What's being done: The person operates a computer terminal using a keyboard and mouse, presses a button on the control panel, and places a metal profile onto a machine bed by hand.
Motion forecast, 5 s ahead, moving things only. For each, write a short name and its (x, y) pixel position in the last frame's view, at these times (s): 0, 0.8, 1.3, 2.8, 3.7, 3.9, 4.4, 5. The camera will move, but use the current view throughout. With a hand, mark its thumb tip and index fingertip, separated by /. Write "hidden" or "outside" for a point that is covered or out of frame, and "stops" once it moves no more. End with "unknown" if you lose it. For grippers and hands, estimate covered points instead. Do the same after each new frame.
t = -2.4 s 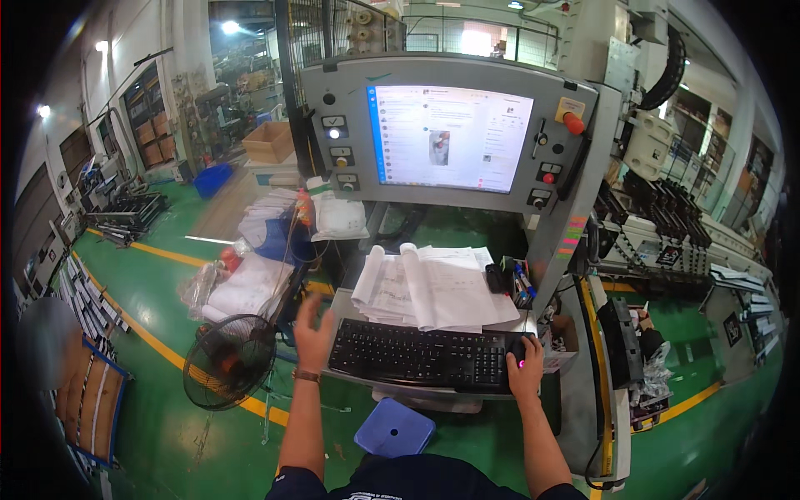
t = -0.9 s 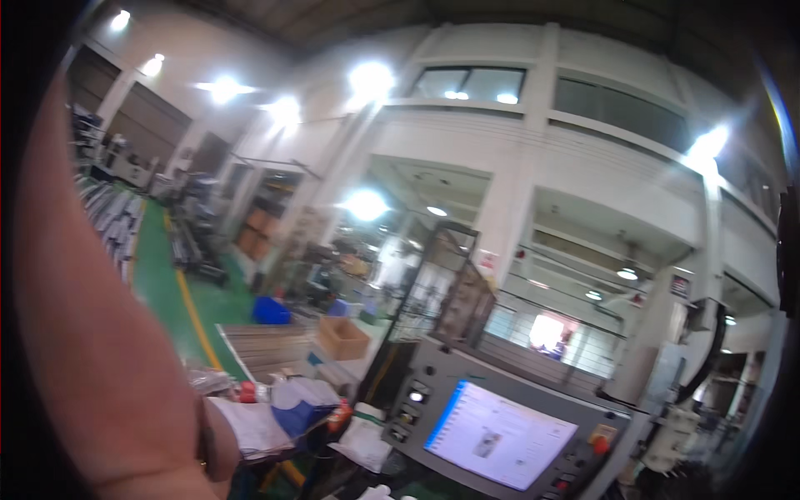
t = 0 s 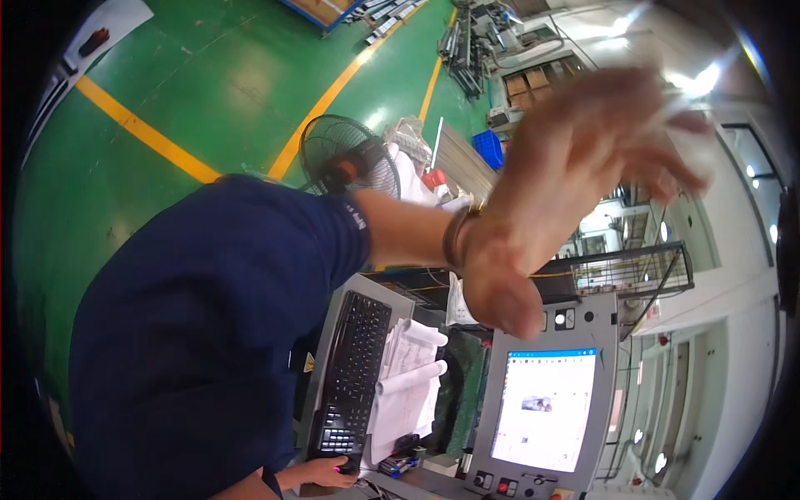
left hand: (563, 332)/(639, 188) (349, 320)/(364, 303) (337, 323)/(350, 310) stops
right hand: (346, 459)/(364, 474) (337, 462)/(357, 473) (334, 462)/(356, 476) (340, 461)/(361, 475) (341, 460)/(361, 473) (336, 464)/(355, 478) (338, 472)/(350, 481) (337, 473)/(350, 480)

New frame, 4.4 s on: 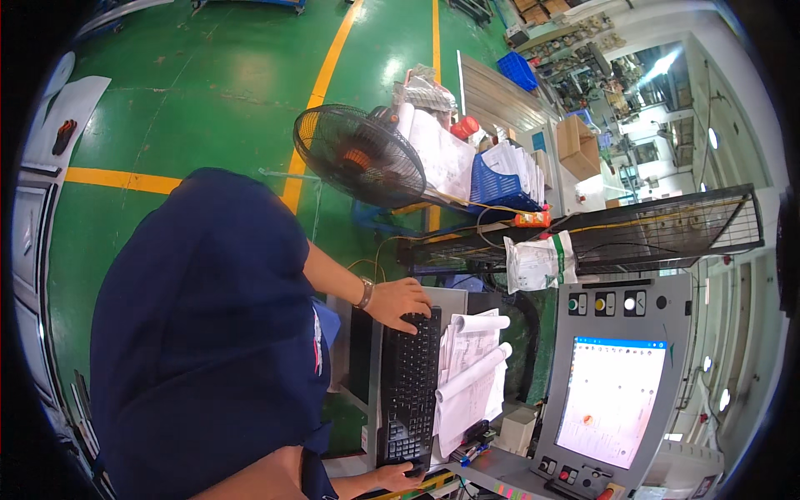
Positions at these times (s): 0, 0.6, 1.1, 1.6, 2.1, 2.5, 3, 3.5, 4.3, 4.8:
left hand: (415, 332)/(428, 316) (414, 331)/(428, 314) (413, 338)/(433, 318) (392, 352)/(427, 326) (392, 351)/(422, 333) (390, 350)/(421, 336) (391, 350)/(425, 330) stops
right hand: (413, 466)/(424, 473) (412, 466)/(424, 471) (423, 463)/(430, 472) (394, 376)/(404, 381) (411, 377)/(417, 382) (394, 372)/(401, 375) (405, 371)/(414, 375) (395, 378)/(399, 382) (410, 383)/(419, 390) (397, 369)/(404, 373)

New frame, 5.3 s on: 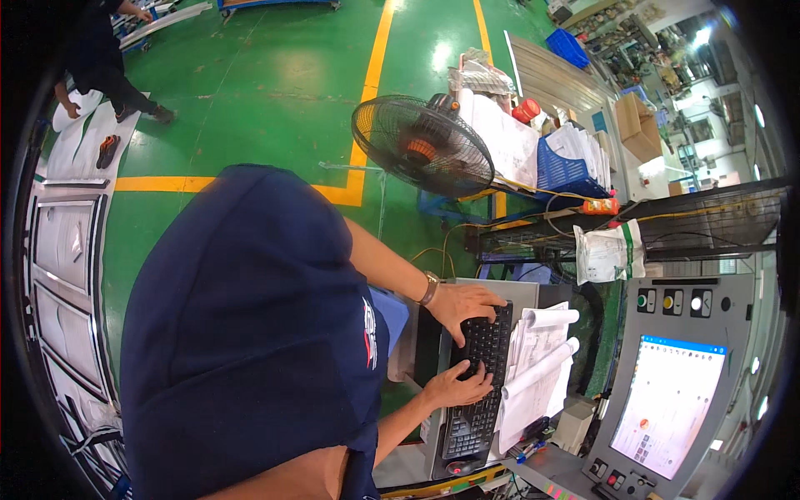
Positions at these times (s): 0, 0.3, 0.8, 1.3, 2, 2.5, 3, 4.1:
right hand: (471, 361)/(482, 367) (477, 356)/(485, 361) (463, 349)/(475, 352) (469, 408)/(471, 416) (461, 455)/(467, 460) (466, 394)/(474, 398) (463, 393)/(472, 396) (457, 373)/(474, 376)

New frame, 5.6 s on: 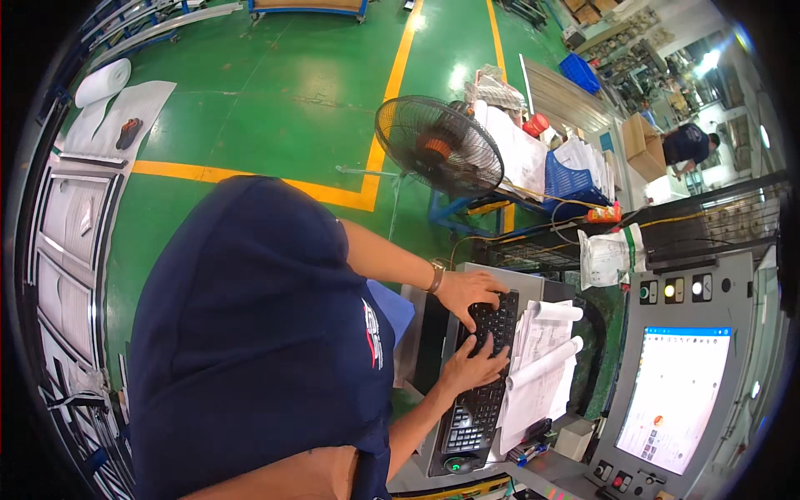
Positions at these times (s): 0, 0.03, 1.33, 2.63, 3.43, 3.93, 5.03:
left hand: (470, 331)/(494, 306) (470, 331)/(494, 307) (460, 332)/(491, 323) (463, 335)/(499, 313) (462, 334)/(499, 312) (462, 334)/(499, 310) (477, 327)/(505, 302)
right hand: (474, 339)/(490, 343) (473, 337)/(489, 340) (463, 358)/(471, 359) (479, 383)/(492, 393) (481, 384)/(491, 396) (480, 383)/(490, 394) (469, 453)/(479, 466)

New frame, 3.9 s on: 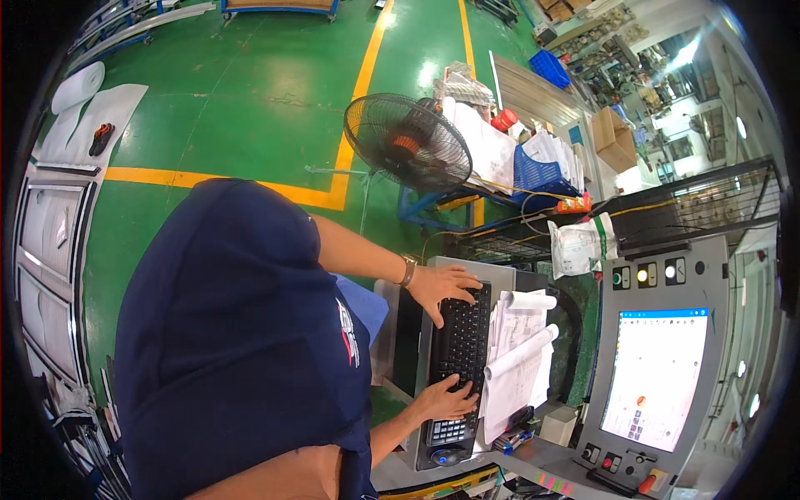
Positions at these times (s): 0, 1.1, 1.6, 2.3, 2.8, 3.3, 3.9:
left hand: (438, 327)/(472, 303) (451, 320)/(478, 294) (456, 318)/(478, 289) (463, 312)/(480, 283) stops
right hand: (459, 375)/(470, 385) (454, 445)/(466, 458) (459, 445)/(471, 458) (459, 444)/(468, 454) stops

